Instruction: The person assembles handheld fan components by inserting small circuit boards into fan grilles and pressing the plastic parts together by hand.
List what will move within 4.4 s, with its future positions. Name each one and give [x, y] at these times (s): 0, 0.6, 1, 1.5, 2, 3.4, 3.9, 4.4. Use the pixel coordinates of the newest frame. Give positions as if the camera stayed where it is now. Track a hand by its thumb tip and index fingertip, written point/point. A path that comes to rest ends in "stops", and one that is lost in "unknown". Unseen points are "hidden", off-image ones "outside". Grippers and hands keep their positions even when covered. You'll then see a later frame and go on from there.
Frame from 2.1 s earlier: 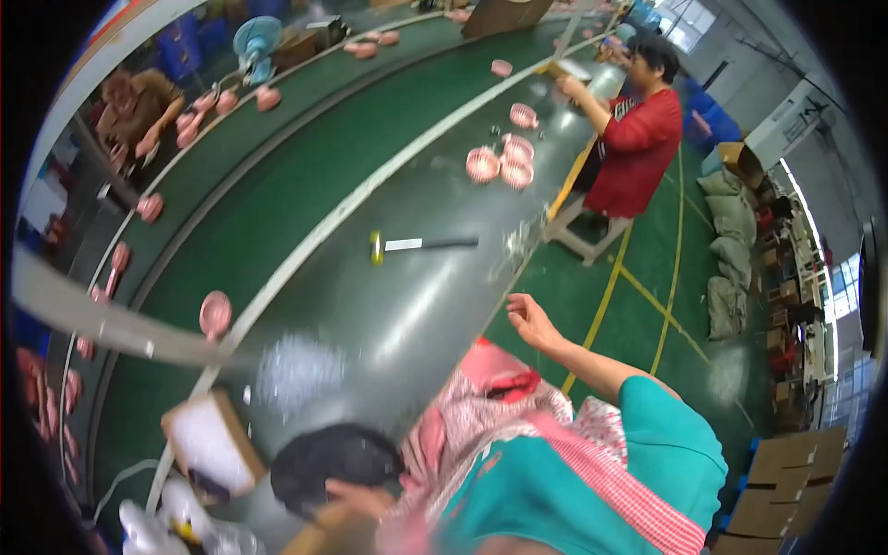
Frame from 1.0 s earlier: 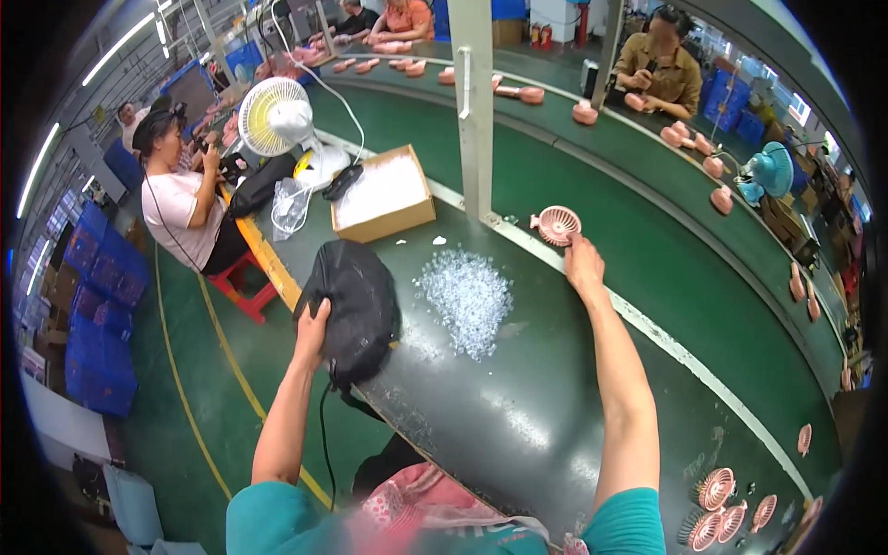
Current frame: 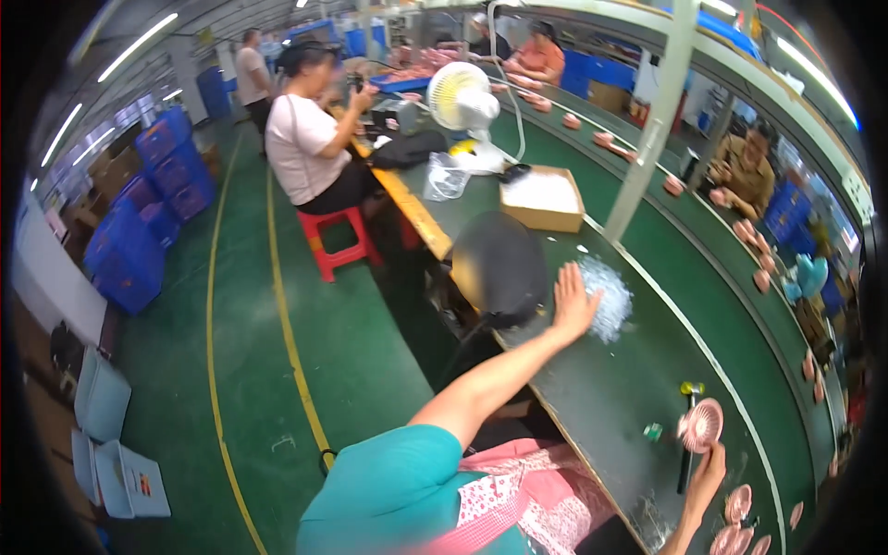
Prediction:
pink fan grille with circuit board: [702, 425] [660, 437] [655, 436] [659, 438] [659, 438] [650, 455] [652, 418] [649, 389]
left hand: [598, 292]/[571, 264] [501, 441]/[506, 411] [530, 436]/[531, 430] [469, 375]/[467, 379] [467, 398]/[463, 396] [626, 480]/[627, 471] [642, 449]/[645, 445] [640, 415]/[647, 411]
right hand: [709, 451]/[709, 444] [668, 452]/[672, 434] [660, 460]/[671, 437] [550, 550]/[582, 541] [597, 527]/[603, 516] [645, 486]/[647, 481] [652, 468]/[654, 464] [649, 425]/[648, 424]

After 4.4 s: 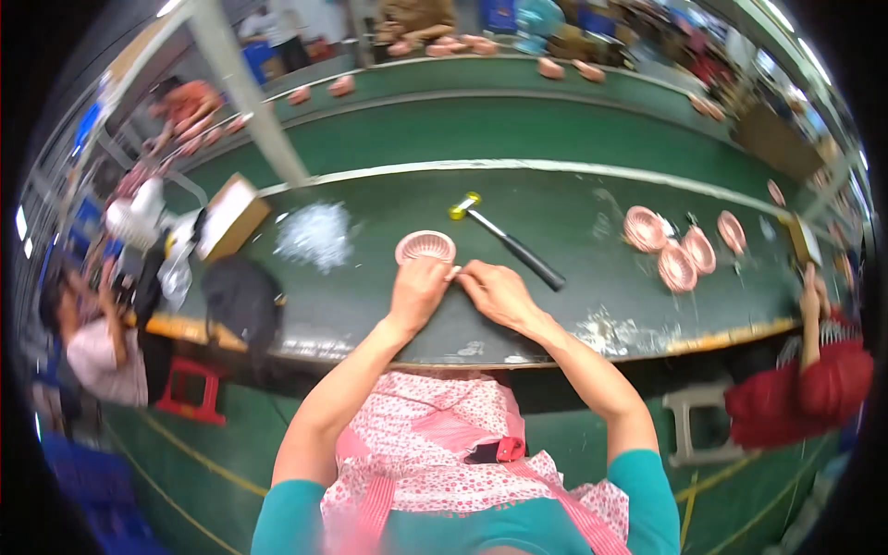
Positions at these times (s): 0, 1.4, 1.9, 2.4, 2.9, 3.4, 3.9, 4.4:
yellow-headed mallet: [508, 240] [508, 240] [508, 240] [508, 240] [508, 240] [527, 238] [553, 240] [553, 240]
pink fan grille with circuit board: [425, 255] [417, 228] [433, 257] [452, 282] [453, 285] [454, 285] [453, 282] [461, 288]
left hand: [452, 277]/[453, 270] [437, 261]/[437, 250] [444, 260]/[437, 255] [450, 313]/[446, 276] [449, 316]/[447, 281] [451, 315]/[449, 282] [371, 250]/[367, 246] [387, 242]/[383, 243]
right hand: [466, 278]/[467, 277] [455, 262]/[457, 253] [452, 258]/[450, 252] [471, 260]/[473, 252] [487, 252]/[486, 234] [520, 253]/[514, 225] [488, 250]/[481, 236] [481, 256]/[483, 255]

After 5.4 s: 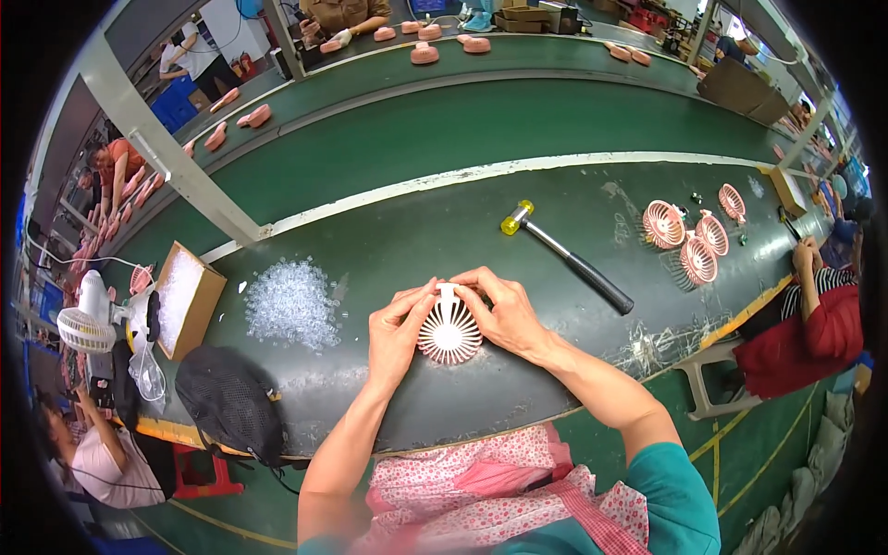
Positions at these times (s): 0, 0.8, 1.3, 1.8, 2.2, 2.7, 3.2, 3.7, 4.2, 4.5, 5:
yellow-headed mallet: [569, 257] [569, 257] [569, 257] [569, 257] [569, 257] [569, 257] [569, 257] [569, 257] [569, 257] [571, 256] [537, 255]
pink fan grille with circuit board: [450, 332] [455, 332] [587, 175] [650, 151] stops
pink fan grille with circuit board: [663, 223] [663, 223] [663, 223] [670, 231] [595, 198] [418, 278] [412, 279] [450, 299] [466, 313] [469, 315] [451, 321]
left hand: [431, 298]/[433, 279] [424, 292]/[423, 284] [419, 288]/[418, 270] [453, 290]/[448, 274] [487, 316]/[492, 287] [446, 309]/[456, 285] [435, 306]/[435, 299] [453, 320]/[441, 314] [467, 341]/[458, 310] [469, 346]/[463, 310] [447, 328]/[438, 301]
right hand: [459, 291]/[457, 281] [458, 290]/[460, 283] [535, 182]/[539, 175] [676, 213]/[676, 201] [621, 192]/[621, 174] [459, 297]/[460, 278] [458, 315]/[458, 307] [465, 313]/[455, 308] [497, 288]/[495, 273] [563, 261]/[562, 242] [538, 261]/[535, 245]

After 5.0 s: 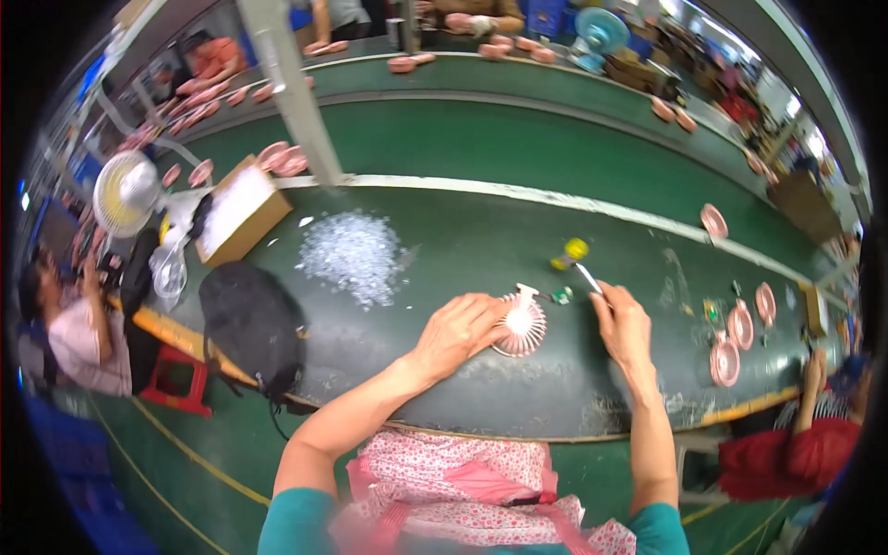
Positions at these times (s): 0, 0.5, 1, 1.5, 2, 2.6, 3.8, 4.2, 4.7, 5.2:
yellow-headed mallet: [601, 296] [633, 304] stops
pink fan grille with circuit board: [518, 323] [527, 328] [513, 335] [513, 332] [514, 339] [501, 344] [493, 338] [497, 336] [605, 190] [642, 184]
pink fan grille with circuit board: [273, 155] [273, 155] [273, 155] [273, 155] [273, 155] [273, 155] [273, 155] [273, 155] [273, 155] [442, 152]
left hand: [503, 331]/[506, 303] [425, 288]/[424, 284] [503, 295]/[506, 288] [509, 291]/[514, 283] [510, 298]/[516, 291] [499, 302]/[501, 295] [489, 291]/[494, 293] [495, 292]/[499, 291] [509, 298]/[511, 286] [517, 311]/[521, 302]
right hand: [599, 301]/[600, 286] [548, 299]/[547, 291] [538, 299]/[537, 296] [536, 298]/[534, 294] [538, 308]/[537, 302] [521, 309]/[520, 300] [522, 303]/[525, 298] [517, 302]/[519, 294] [567, 192]/[567, 177] [471, 163]/[475, 162]

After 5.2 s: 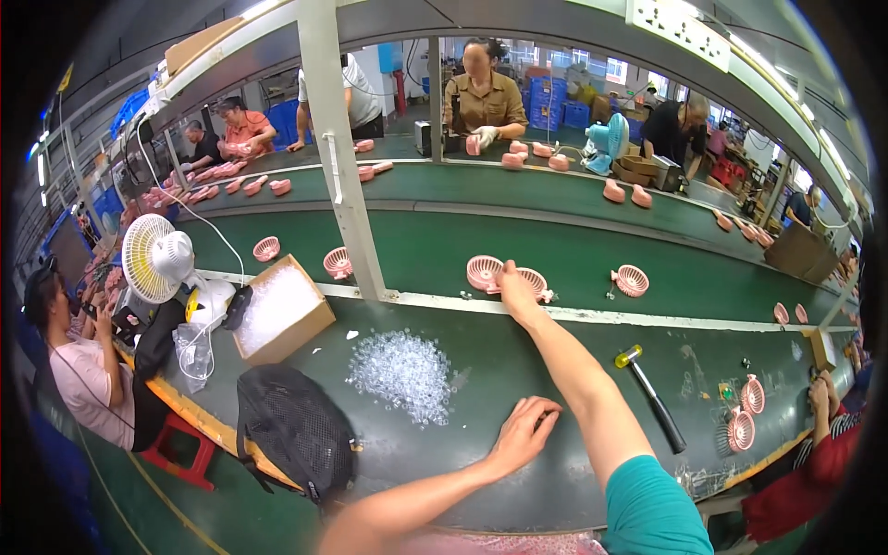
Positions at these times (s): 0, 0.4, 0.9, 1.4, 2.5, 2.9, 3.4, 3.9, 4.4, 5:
yellow-headed mallet: [652, 398] [652, 398] [652, 398] [652, 398] [652, 398] [652, 398] [652, 398] [652, 398] [628, 391] [625, 404]
pink fan grille with circuit board: [484, 272] [658, 324] [660, 369] [547, 385] [545, 400] [541, 421] [546, 427] [542, 428] [545, 424] [552, 424]
pink fan grille with circuit board: [529, 284] [655, 334] [721, 410] stops
left hand: [555, 416]/[557, 408] [553, 415]/[556, 409] [543, 414]/[561, 403] [541, 409]/[551, 399] [565, 417]/[557, 414] [553, 418]/[553, 412] [548, 456]/[551, 424] [544, 455]/[549, 425] [549, 453]/[556, 421] [473, 368]/[470, 363]
right hand: [501, 276]/[504, 275] [656, 345]/[655, 340] [632, 383]/[633, 372] [562, 396]/[560, 383] [577, 406]/[577, 407] [564, 416]/[564, 410] [563, 401]/[562, 397] [607, 393]/[612, 371] [612, 404]/[609, 384] [585, 395]/[576, 383]

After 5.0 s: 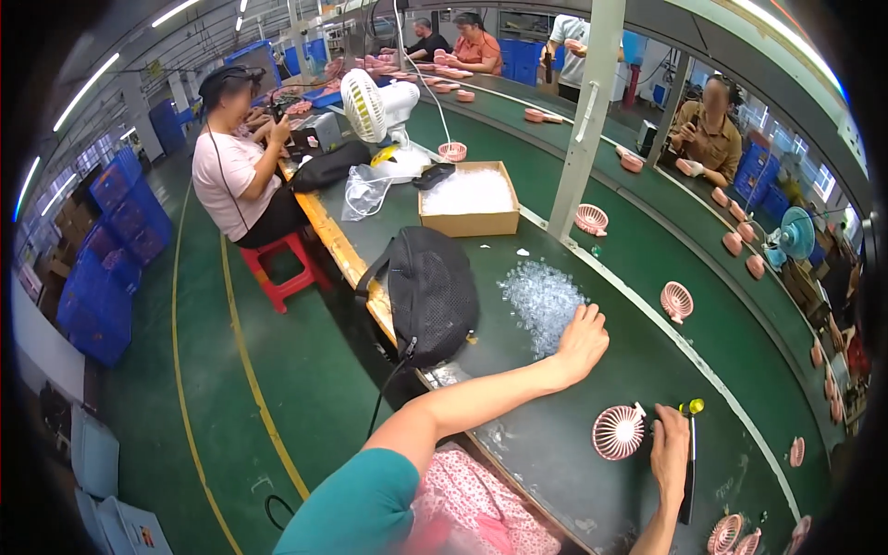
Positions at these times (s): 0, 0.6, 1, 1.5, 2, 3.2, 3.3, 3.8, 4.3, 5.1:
pink fan grille with circuit board: [619, 432] [613, 432] [610, 427] [611, 427] [615, 431] [639, 414] [649, 408] [733, 359] stops
pink fan grille with circuit board: [591, 219] [591, 219] [591, 219] [591, 219] [591, 219] [591, 219] [591, 219] [591, 219] [679, 304] [643, 381]
left hand: [595, 342]/[596, 336] [628, 387]/[623, 380] [632, 387]/[634, 389] [628, 392]/[633, 388] [627, 399]/[629, 394] [626, 410]/[635, 401] [630, 403]/[642, 380] [631, 409]/[638, 389] [640, 414]/[653, 395] [632, 420]/[643, 412]
right hand: [659, 425]/[660, 410] [643, 417]/[643, 412] [641, 417]/[644, 407] [640, 415]/[644, 405] [637, 416]/[642, 407] [641, 421]/[650, 415] [659, 409]/[666, 407] [695, 334]/[709, 315] [680, 330]/[687, 324] [639, 429]/[640, 431]

